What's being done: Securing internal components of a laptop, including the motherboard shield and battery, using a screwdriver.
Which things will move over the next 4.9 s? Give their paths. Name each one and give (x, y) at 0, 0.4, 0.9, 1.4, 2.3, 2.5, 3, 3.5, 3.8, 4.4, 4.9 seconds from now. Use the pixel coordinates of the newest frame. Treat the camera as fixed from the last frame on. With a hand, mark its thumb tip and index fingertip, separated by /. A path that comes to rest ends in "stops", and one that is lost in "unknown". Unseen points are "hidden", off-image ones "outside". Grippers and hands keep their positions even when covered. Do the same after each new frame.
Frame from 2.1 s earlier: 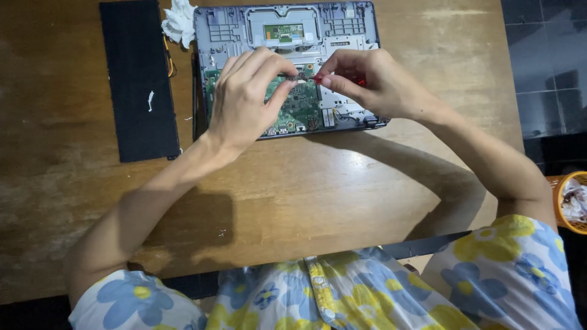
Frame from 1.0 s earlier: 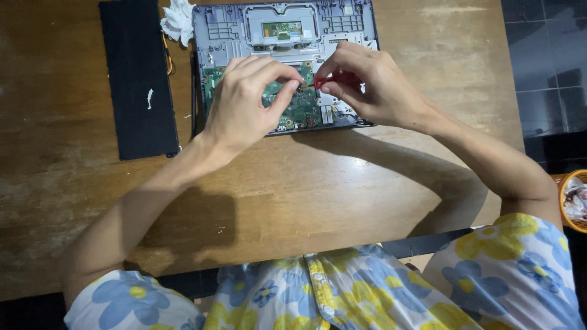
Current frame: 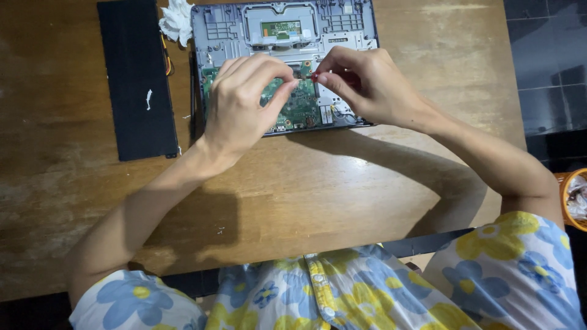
red-handled screwdriver: (316, 76) (315, 77) (315, 82) (326, 75) (322, 81) (320, 81) (318, 85) (314, 81) (325, 60) stops
left hand: (296, 83)/(290, 80) (296, 79)/(293, 72) (294, 73)/(289, 75) (268, 56)/(267, 50) (306, 86)/(301, 73) (307, 78)/(301, 75) (306, 78)/(305, 80) (304, 82)/(299, 75) (269, 55)/(268, 53) (274, 62)/(273, 56) (275, 62)/(276, 56)
right hand: (318, 78)/(320, 82) (318, 72)/(318, 86) (317, 70)/(319, 100) (331, 65)/(331, 95) (325, 69)/(324, 100) (322, 70)/(322, 101) (319, 74)/(322, 100) (316, 69)/(317, 97) (330, 59)/(323, 68) (326, 62)/(320, 64) (327, 63)/(325, 63)

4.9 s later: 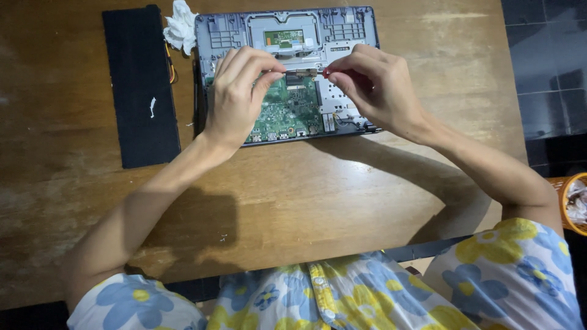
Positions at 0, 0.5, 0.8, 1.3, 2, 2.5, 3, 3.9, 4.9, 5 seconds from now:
red-handled screwdriver: (327, 72) (318, 63) (300, 60) (288, 59) (283, 59) (280, 63) (283, 62) (287, 56) (282, 63) (287, 55)
left hand: (279, 73)/(281, 67) (299, 122)/(291, 97) (311, 135)/(288, 93) stops
right hand: (331, 75)/(329, 74) (318, 62)/(319, 59) (301, 55)/(306, 55) (296, 48)/(297, 51) (285, 45)/(290, 47) (272, 62)/(291, 42) (278, 59)/(304, 39) (282, 44)/(292, 46) (279, 62)/(298, 39) (287, 52)/(283, 34)

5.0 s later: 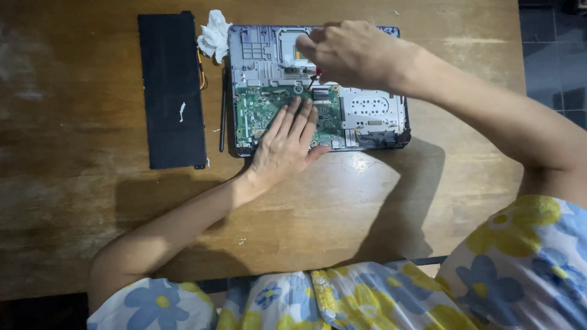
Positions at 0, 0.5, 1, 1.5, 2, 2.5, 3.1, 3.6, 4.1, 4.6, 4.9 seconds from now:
red-handled screwdriver: (317, 73) (319, 75) (316, 78) (313, 79) (318, 73) (316, 76) (344, 73) (341, 78) (349, 74) (332, 74) (228, 78)
left hand: (334, 150)/(315, 108) (334, 150)/(315, 109) (333, 150)/(315, 108) (332, 150)/(315, 108) (332, 149)/(314, 109) (332, 149)/(314, 108) (240, 96)/(219, 57) (250, 109)/(234, 59) (246, 110)/(239, 56) (205, 86)/(195, 62) (219, 63)/(239, 55)
right hand: (317, 71)/(315, 54) (321, 70)/(328, 72) (314, 69)/(328, 66) (314, 72)/(325, 65) (318, 65)/(324, 67) (316, 73)/(329, 66) (341, 83)/(347, 80) (334, 120)/(353, 88) (339, 100)/(354, 90) (334, 80)/(331, 78) (231, 92)/(221, 82)

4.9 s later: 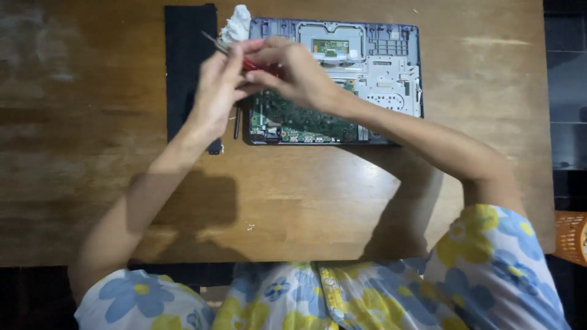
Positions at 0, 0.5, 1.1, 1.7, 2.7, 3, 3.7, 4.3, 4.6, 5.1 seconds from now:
red-handled screwdriver: (249, 64) (181, 76) (233, 79) (233, 82) hidden hidden hidden hidden hidden hidden
thin black brush: (238, 119) (205, 98) (238, 17) (237, 14) (222, 17) (235, 9) outside outside outside outside
left hand: (241, 49)/(260, 44) (169, 39)/(195, 63) (238, 78)/(231, 100) (236, 87)/(235, 81) (238, 89)/(235, 84) (237, 89)/(250, 73) stops
right hand: (250, 78)/(241, 69) (227, 110)/(234, 113) (252, 25)/(256, 27) (252, 23)/(258, 33) (243, 22)/(254, 33) (248, 9)/(257, 21) outside/(254, 8) outside/(261, 0) outside/(259, 2) outside/(263, 10)

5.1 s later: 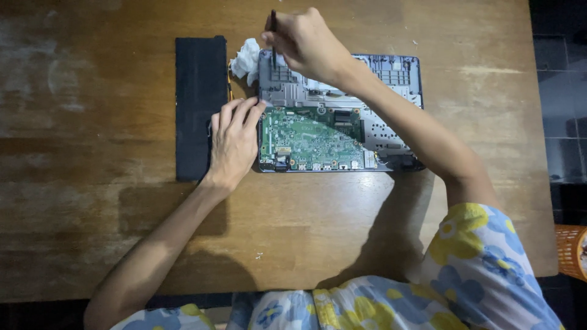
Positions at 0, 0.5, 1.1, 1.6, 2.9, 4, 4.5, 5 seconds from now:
thin black brush: (273, 39) (278, 35) (293, 30) (286, 32) (302, 37) (301, 57) (308, 67) (316, 44)
right hand: (264, 32)/(277, 47) (269, 38)/(278, 54) (291, 23)/(289, 31) (282, 24)/(284, 35) (295, 40)/(300, 57) (293, 56)/(299, 65) (299, 61)/(307, 74) (315, 37)/(311, 46)

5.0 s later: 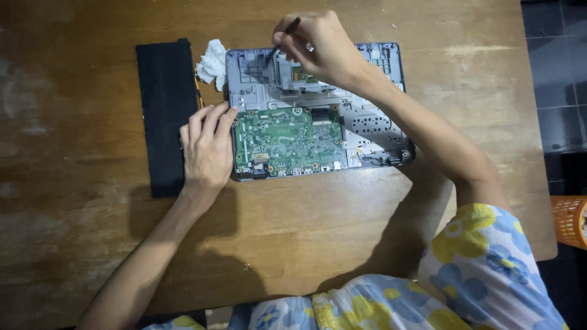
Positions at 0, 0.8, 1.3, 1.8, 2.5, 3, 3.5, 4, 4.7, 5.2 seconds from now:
thin black brush: (282, 41) (288, 42) (292, 46) (290, 38) (284, 56) (268, 70) (254, 96) (293, 76) (309, 72) (317, 70)
right hand: (279, 34)/(276, 44) (279, 36)/(282, 50) (284, 36)/(287, 49) (288, 29)/(285, 43) (276, 48)/(281, 65) (263, 75)/(280, 83) (245, 99)/(244, 101) (277, 72)/(300, 91) (304, 79)/(311, 84) (310, 76)/(327, 89)

